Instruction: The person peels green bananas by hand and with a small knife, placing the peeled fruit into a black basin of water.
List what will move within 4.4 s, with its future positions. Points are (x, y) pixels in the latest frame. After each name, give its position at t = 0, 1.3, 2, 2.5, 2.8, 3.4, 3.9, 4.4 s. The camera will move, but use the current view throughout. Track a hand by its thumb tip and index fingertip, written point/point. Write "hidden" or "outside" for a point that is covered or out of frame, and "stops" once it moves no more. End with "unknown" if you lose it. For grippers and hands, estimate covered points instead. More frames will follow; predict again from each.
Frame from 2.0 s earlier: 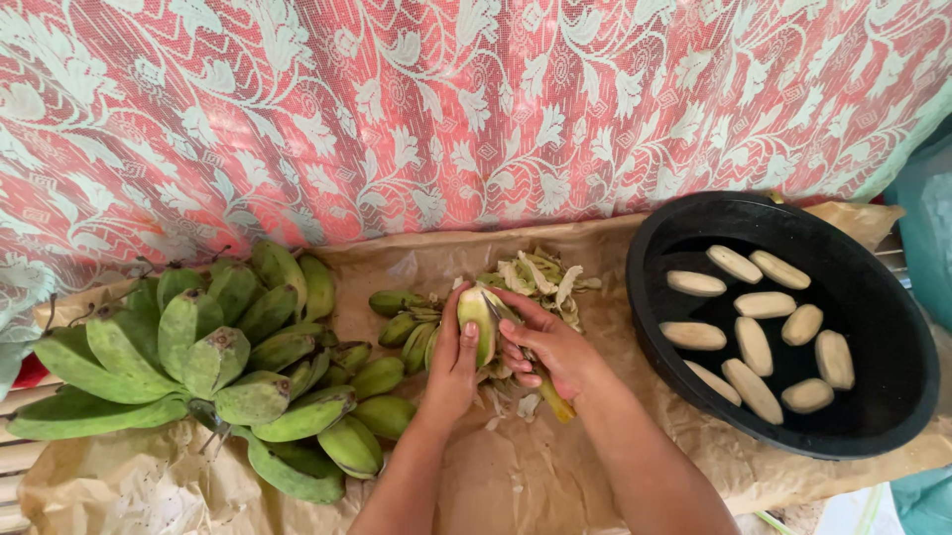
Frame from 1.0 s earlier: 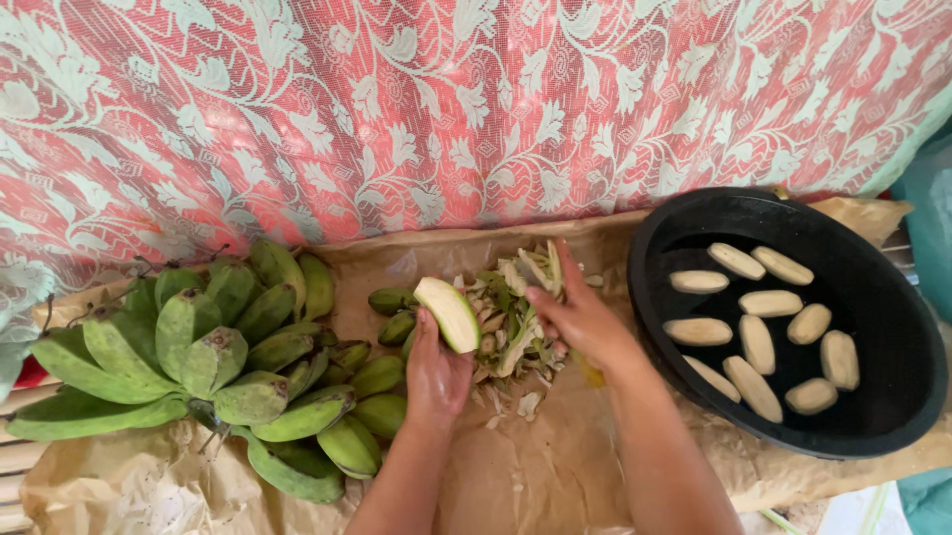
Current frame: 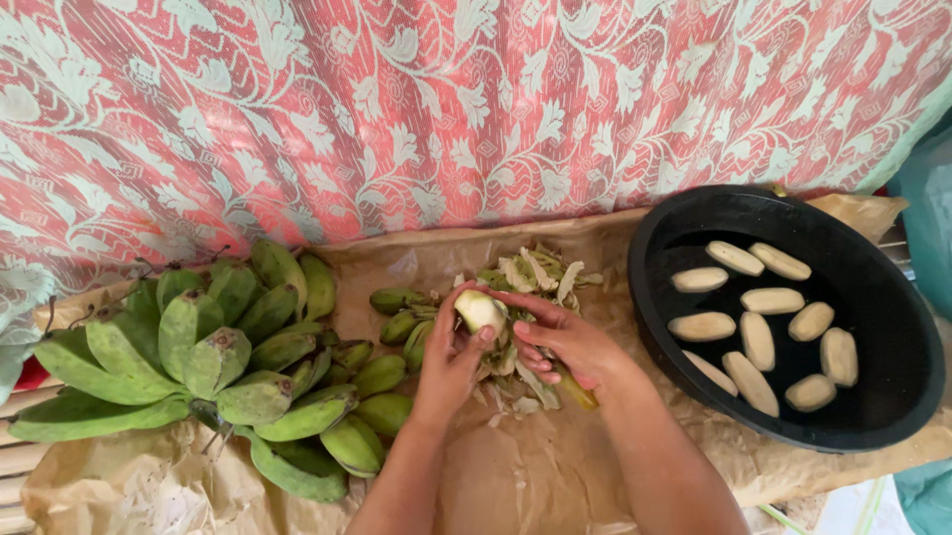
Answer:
short plump banana: (480, 314) (470, 308) (438, 307) (443, 305) (443, 304) (443, 308) (455, 311) (470, 312)
small knife with yellow handle: (552, 361) (546, 361) (508, 352) (531, 364) (510, 354) (517, 371) (527, 368) (544, 363)
left hand: (491, 327)/(470, 286) (475, 322)/(450, 285) (427, 309)/(423, 291) (432, 313)/(424, 289) (437, 311)/(420, 282) (439, 313)/(426, 282) (443, 309)/(448, 285) (476, 319)/(459, 281)
right hand: (516, 326)/(494, 300) (511, 325)/(492, 301) (478, 352)/(475, 300) (499, 326)/(482, 301) (481, 345)/(475, 298) (479, 340)/(470, 303) (490, 348)/(480, 305) (508, 328)/(494, 305)

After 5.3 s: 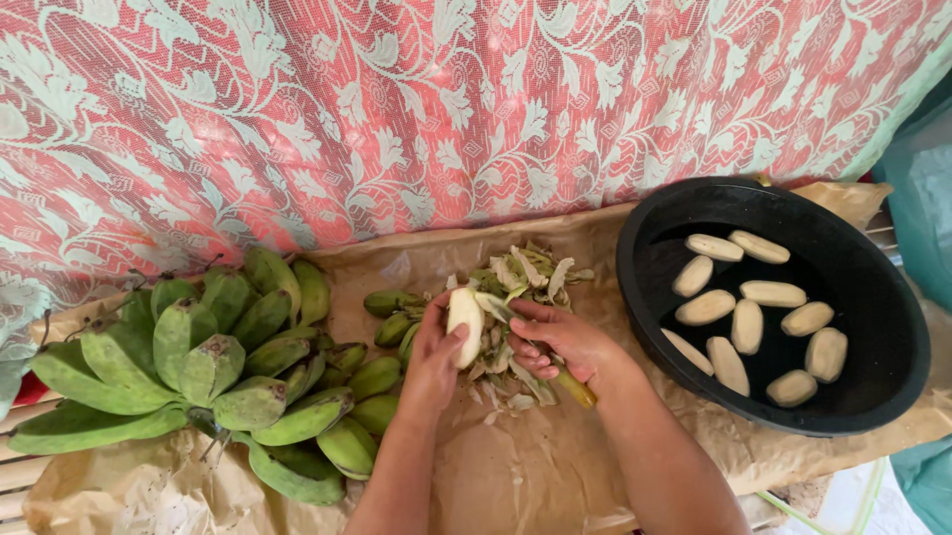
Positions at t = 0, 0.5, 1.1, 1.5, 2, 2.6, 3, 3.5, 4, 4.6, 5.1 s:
short plump banana: (466, 325) (469, 325) (430, 315) (426, 305) (432, 306) (435, 307) (441, 310) (456, 312) (458, 315) (461, 315) (447, 306)
small knife with yellow handle: (547, 355) (533, 361) (540, 347) (511, 348) (489, 345) (513, 356) (505, 353) (517, 355) (527, 362) (517, 364) (532, 360)
left hand: (469, 328)/(460, 291) (480, 334)/(466, 294) (417, 316)/(425, 288) (403, 310)/(408, 289) (413, 311)/(417, 295) (418, 310)/(418, 286) (433, 312)/(427, 284) (442, 314)/(441, 280) (450, 314)/(441, 284) (465, 322)/(447, 291) (434, 310)/(438, 282)
right hand: (512, 319)/(502, 319) (500, 330)/(485, 303) (521, 314)/(502, 288) (500, 322)/(490, 305) (467, 352)/(471, 296) (487, 329)/(483, 300) (475, 340)/(471, 309) (489, 343)/(479, 314) (496, 329)/(498, 329) (488, 328)/(493, 335) (500, 326)/(490, 292)

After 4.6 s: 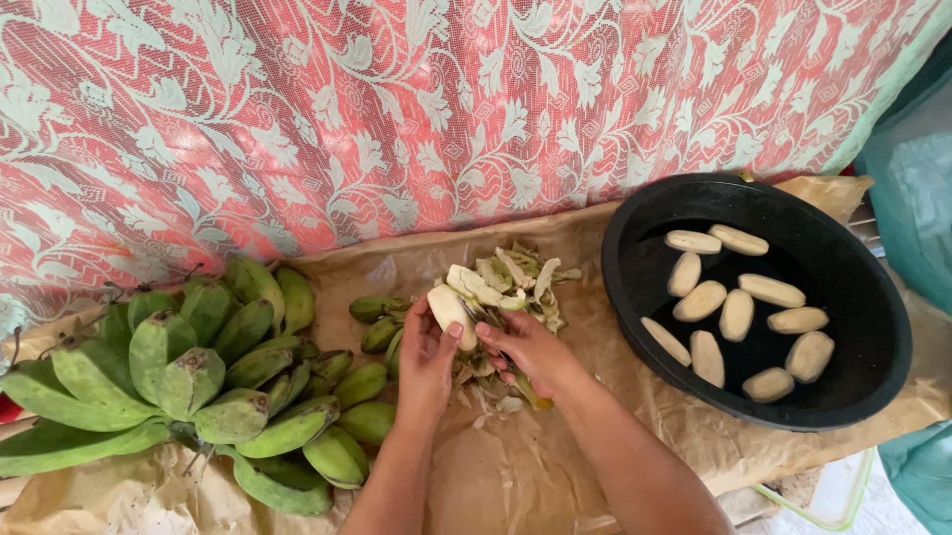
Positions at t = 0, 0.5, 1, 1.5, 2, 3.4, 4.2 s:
short plump banana: (452, 317) (438, 308) (427, 312) (439, 313) (449, 313) (456, 316) (435, 305)
small knife with yellow handle: (509, 364) (524, 361) (483, 348) (506, 358) (513, 366) (524, 366) (540, 345)
left hand: (456, 323)/(437, 292) (424, 312)/(428, 284) (410, 314)/(416, 287) (424, 314)/(428, 290) (434, 315)/(443, 291) (450, 325)/(441, 289) (421, 312)/(430, 283)
right hand: (479, 329)/(484, 336) (491, 326)/(481, 292) (463, 355)/(468, 305) (474, 342)/(470, 320) (480, 340)/(472, 315) (489, 329)/(485, 321) (506, 315)/(505, 281)

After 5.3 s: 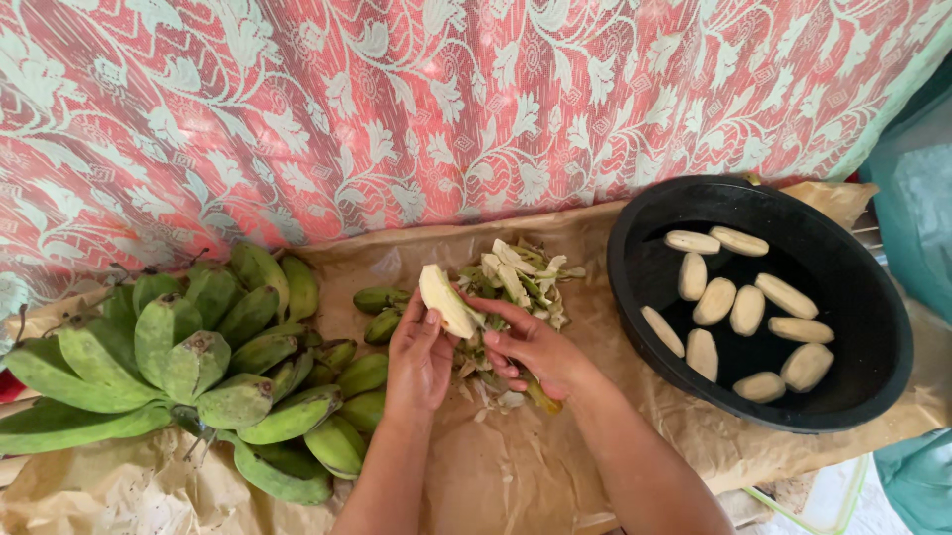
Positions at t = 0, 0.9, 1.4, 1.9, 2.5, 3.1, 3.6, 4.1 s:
short plump banana: (448, 302) (435, 310) (444, 313) (452, 317) (465, 330) (451, 320) (438, 313) (447, 320)
small knife with yellow handle: (521, 364) (558, 325) (488, 361) (496, 337) (494, 351) (510, 316) (476, 354) (483, 340)
left hand: (434, 313)/(434, 277) (426, 314)/(430, 280) (423, 314)/(442, 287) (433, 311)/(453, 284) (448, 323)/(470, 299) (435, 316)/(457, 293) (418, 314)/(431, 287) (427, 321)/(445, 296)
right hand: (486, 336)/(467, 303) (543, 292)/(528, 268) (470, 385)/(470, 302) (480, 359)/(488, 286) (477, 372)/(481, 282) (500, 332)/(500, 278) (461, 375)/(463, 298) (466, 360)/(475, 284)

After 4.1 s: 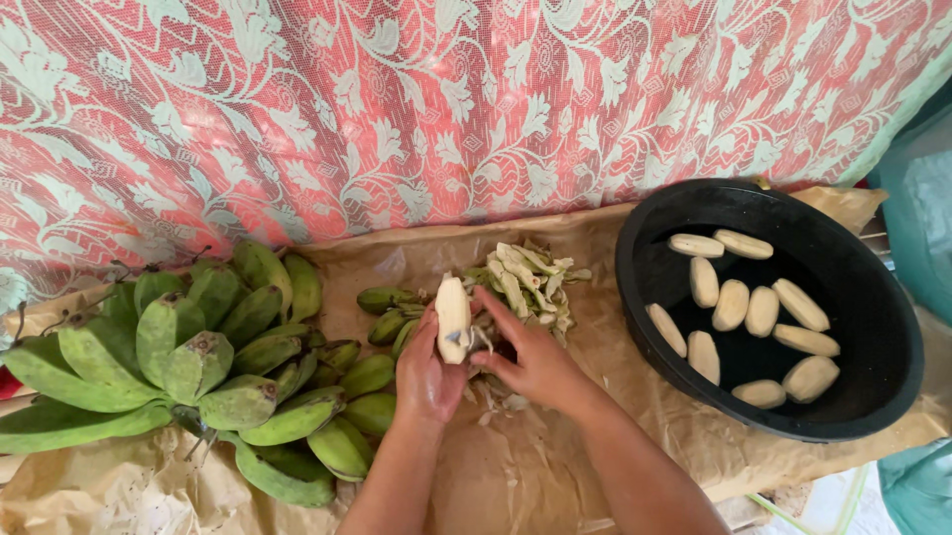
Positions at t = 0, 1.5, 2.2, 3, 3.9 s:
short plump banana: (452, 318) (452, 322) (460, 329) (469, 337) (471, 337)
small knife with yellow handle: (489, 340) (505, 339) (492, 352) (531, 313) (510, 335)
left hand: (432, 319)/(450, 294) (424, 303)/(457, 294) (444, 317)/(456, 304) (453, 313)/(472, 299) (453, 315)/(469, 308)
right hand: (471, 360)/(481, 283) (487, 360)/(485, 292) (486, 376)/(489, 302) (513, 327)/(512, 280) (500, 354)/(487, 300)

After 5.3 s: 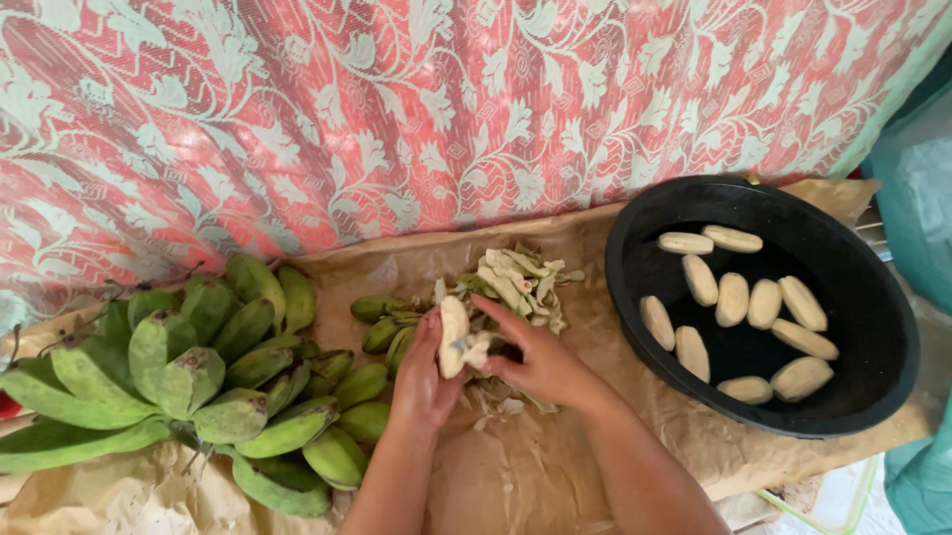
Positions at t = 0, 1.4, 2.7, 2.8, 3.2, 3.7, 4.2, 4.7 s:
small knife with yellow handle: (495, 346) (479, 369) (504, 346) (493, 351) (490, 362) (497, 356) (494, 373) (485, 383)
left hand: (436, 325)/(450, 309) (420, 315)/(452, 307) (435, 325)/(463, 312) (434, 325)/(460, 315) (431, 322)/(458, 311) (437, 326)/(461, 317) (415, 319)/(453, 310) (432, 320)/(452, 314)
right hand: (482, 369)/(475, 296) (482, 391)/(466, 310) (497, 364)/(483, 307) (490, 373)/(476, 313) (485, 380)/(471, 303) (493, 374)/(480, 307) (485, 392)/(475, 305) (480, 402)/(473, 308)

